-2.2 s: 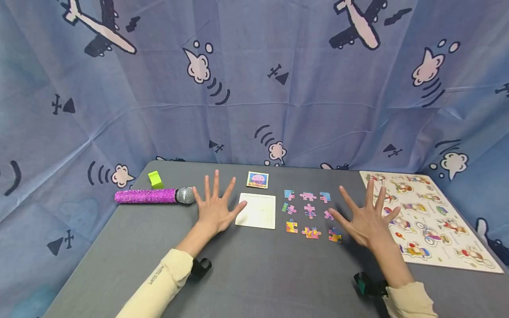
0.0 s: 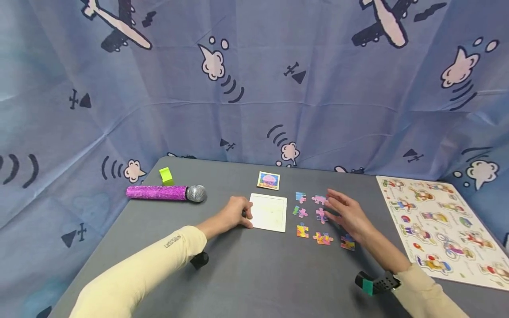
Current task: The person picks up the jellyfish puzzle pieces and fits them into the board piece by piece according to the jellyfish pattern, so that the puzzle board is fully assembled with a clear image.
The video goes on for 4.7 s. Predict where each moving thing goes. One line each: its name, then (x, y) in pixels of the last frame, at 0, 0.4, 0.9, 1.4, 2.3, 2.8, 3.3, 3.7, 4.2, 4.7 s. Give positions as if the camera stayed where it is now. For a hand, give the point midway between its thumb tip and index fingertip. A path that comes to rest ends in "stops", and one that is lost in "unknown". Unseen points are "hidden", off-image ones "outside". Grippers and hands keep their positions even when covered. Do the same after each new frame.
blue and pink corner puzzle piece: (301, 197) (301, 197) (301, 197) (300, 196) (288, 197) (276, 199) (266, 201) (262, 202) (259, 202) (257, 201)
right hand: (336, 193) (324, 190) (316, 195) (313, 195) (301, 194) (289, 197) (279, 198) (275, 200) (271, 200) (269, 199)

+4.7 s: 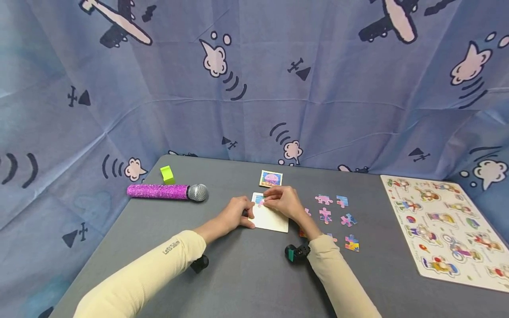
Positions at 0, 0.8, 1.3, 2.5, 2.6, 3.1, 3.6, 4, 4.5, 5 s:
right hand: (272, 199) (272, 198) (281, 196) (324, 191) (328, 191) (340, 197) (336, 198) (333, 198) stops

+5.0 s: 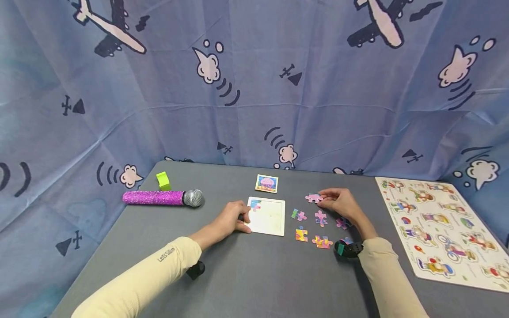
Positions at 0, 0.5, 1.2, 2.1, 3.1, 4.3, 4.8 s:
pink edge puzzle piece: (314, 198) (312, 196) (302, 198) (281, 204) (265, 205) stops
right hand: (326, 199) (325, 198) (316, 199) (294, 205) (279, 207) stops

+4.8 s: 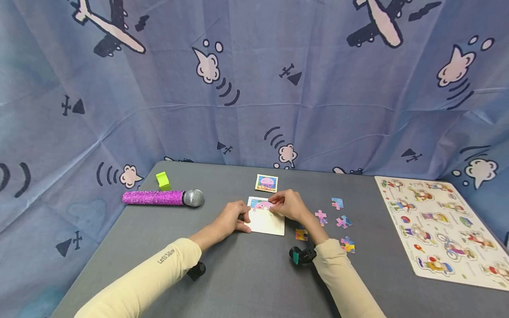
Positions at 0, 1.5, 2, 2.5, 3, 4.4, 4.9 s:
blue and pink corner puzzle piece: (337, 203) (337, 203) (337, 203) (338, 203) (337, 201) (327, 202) (312, 203)
right hand: (279, 206) (322, 194) (344, 195) (352, 201) (349, 201) (340, 202) (325, 202)

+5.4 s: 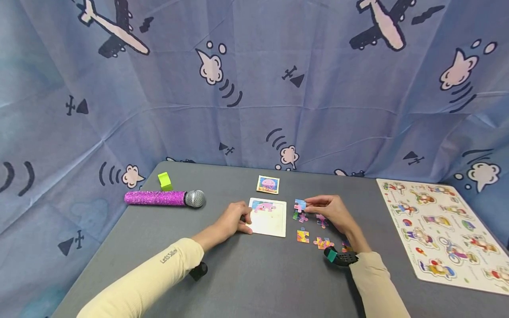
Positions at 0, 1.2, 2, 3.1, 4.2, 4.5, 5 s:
blue and pink corner puzzle piece: (301, 205) (279, 207) stops
green and pink puzzle piece: (300, 216) (300, 216) (300, 216) (299, 216) (290, 212) (278, 213) (266, 212)
right hand: (314, 205) (290, 207) (290, 208) (311, 216) (300, 211) (290, 212) (279, 212)

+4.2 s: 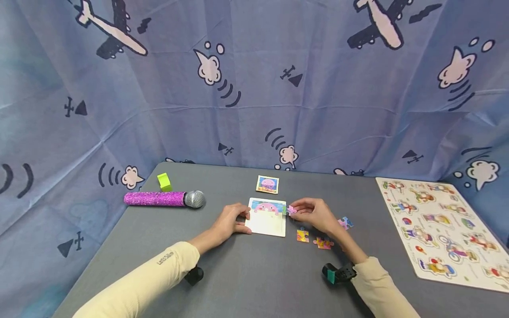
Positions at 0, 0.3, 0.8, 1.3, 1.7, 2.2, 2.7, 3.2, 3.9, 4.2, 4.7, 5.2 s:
green and pink puzzle piece: (289, 211) (278, 212) (266, 212) (259, 213) stops
right hand: (300, 211) (290, 211) (279, 212) (271, 213) (267, 213) (268, 212) (267, 212) (267, 213) (280, 209) (301, 208) (333, 209) (334, 218)

